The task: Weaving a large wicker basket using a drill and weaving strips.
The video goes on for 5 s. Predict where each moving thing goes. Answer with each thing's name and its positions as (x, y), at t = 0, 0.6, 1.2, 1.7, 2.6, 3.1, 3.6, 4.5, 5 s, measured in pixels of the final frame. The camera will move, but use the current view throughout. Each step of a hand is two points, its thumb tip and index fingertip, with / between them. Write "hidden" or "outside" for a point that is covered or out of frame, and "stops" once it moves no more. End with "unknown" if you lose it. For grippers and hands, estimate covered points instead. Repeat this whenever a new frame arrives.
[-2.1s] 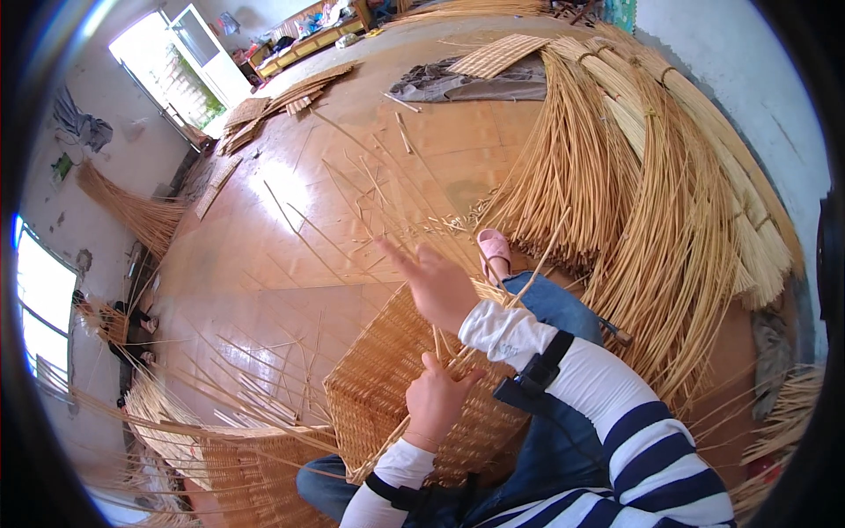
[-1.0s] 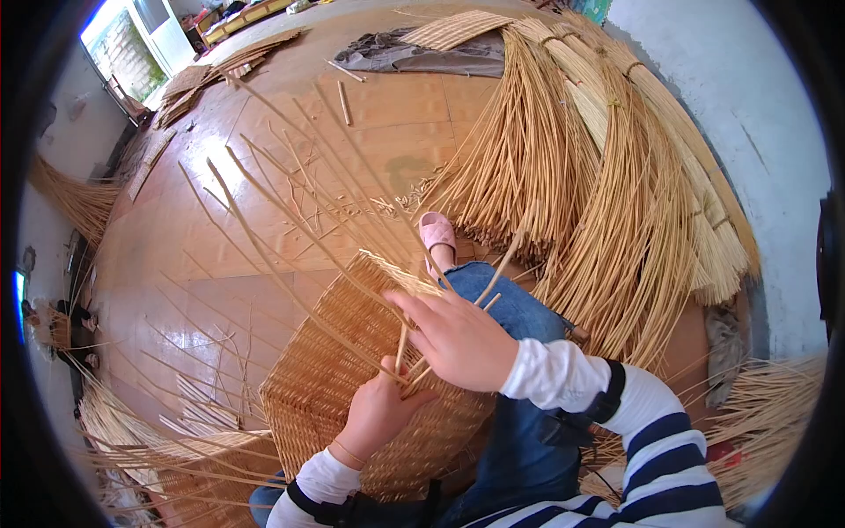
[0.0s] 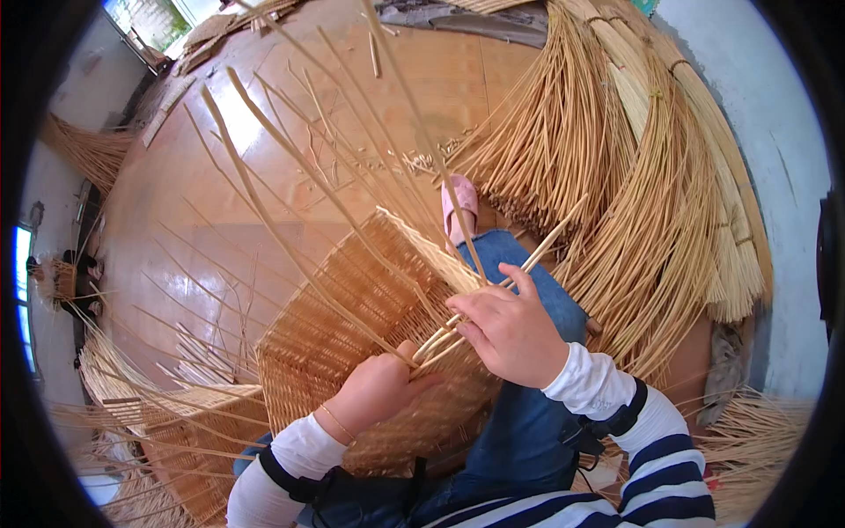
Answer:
large unfinished wicker basket: (374, 346) (384, 355) (241, 407) (416, 432) outside hidden outside outside outside
left hand: (440, 378)/(405, 361) (431, 389)/(431, 331) (326, 467)/(310, 394) (614, 524)/(718, 445) outside outside outside/(523, 488) outside/(432, 504) (424, 502)/(458, 480)
right hand: (465, 325)/(454, 303) (478, 311)/(504, 280) (335, 324)/(361, 236) (752, 379)/(757, 329) outside/(578, 479) unknown

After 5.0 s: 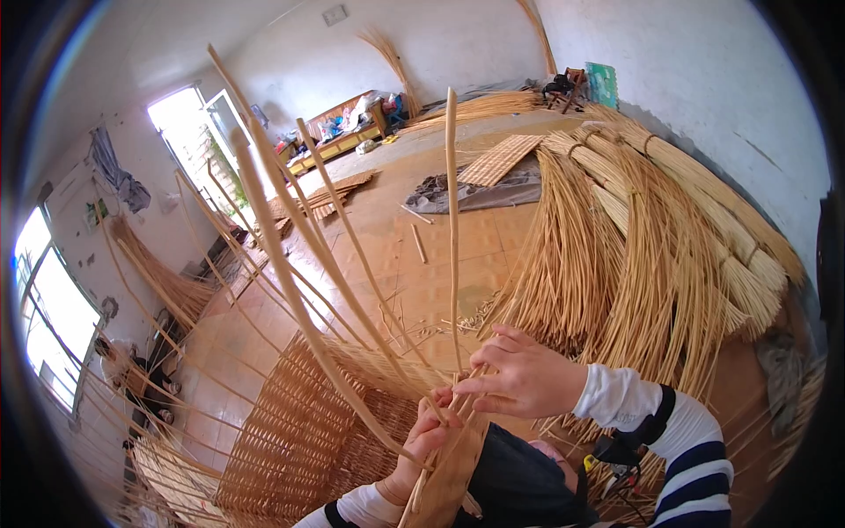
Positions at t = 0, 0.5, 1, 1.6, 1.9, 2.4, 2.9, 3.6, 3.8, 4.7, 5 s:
large unfinished wicker basket: (350, 442) (341, 444) (307, 459) (295, 460) (272, 463) (283, 454) (282, 439) (304, 446) (305, 445) (329, 454) (318, 445)
left hand: (441, 432)/(458, 425) (433, 431)/(451, 428) (440, 410)/(459, 392) (401, 425)/(418, 404) (408, 418)/(424, 398) (425, 422)/(440, 401) (420, 429)/(437, 407) (416, 422)/(434, 399) (417, 423)/(435, 399) (425, 421)/(446, 382) (446, 423)/(450, 384)
right hand: (481, 408)/(464, 391) (472, 410)/(451, 394) (448, 393)/(435, 370) (452, 402)/(435, 376) (396, 472)/(345, 450) (356, 451)/outside (390, 416)/(258, 463) (410, 497)/(383, 495) (415, 495)/(385, 492) (462, 389)/(468, 375) (444, 381)/(451, 368)

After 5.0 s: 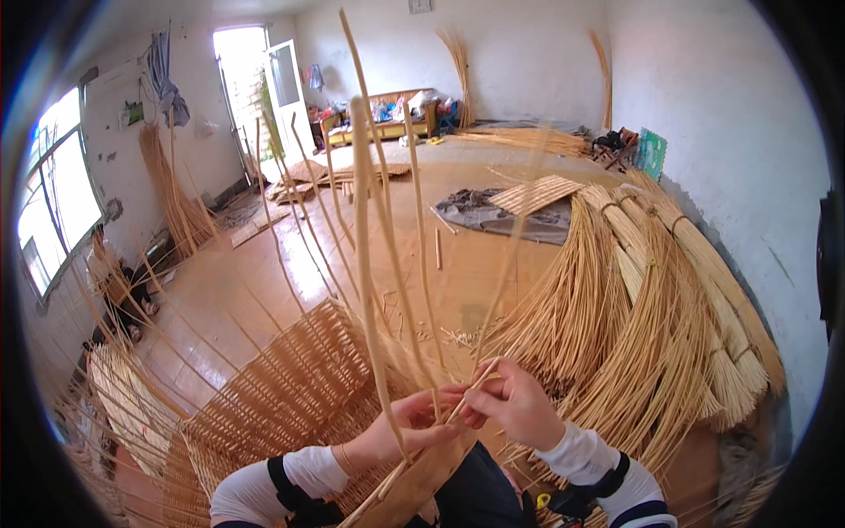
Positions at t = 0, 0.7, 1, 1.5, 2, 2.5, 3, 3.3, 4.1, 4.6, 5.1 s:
large unfinished wicker basket: (317, 422) (336, 410) (322, 409) (284, 437) (283, 435) (278, 430) (274, 428) (275, 428) (273, 430) (293, 425) (315, 425)
left hand: (455, 431)/(465, 395) (443, 425)/(439, 407) (447, 427)/(441, 410) (437, 448)/(454, 408) (438, 438)/(454, 411) (436, 442)/(452, 413) (436, 442)/(453, 418) (445, 442)/(462, 418) (437, 443)/(453, 421) (435, 431)/(453, 403) (439, 424)/(459, 404)
right hand: (468, 391)/(475, 381) (475, 389)/(467, 373) (473, 392)/(477, 381) (467, 405)/(465, 399) (459, 397)/(473, 394) (459, 395)/(466, 382) (453, 402)/(458, 391) (454, 399)/(461, 392) (458, 397)/(463, 391) (468, 391)/(467, 382) (427, 430)/(423, 405)

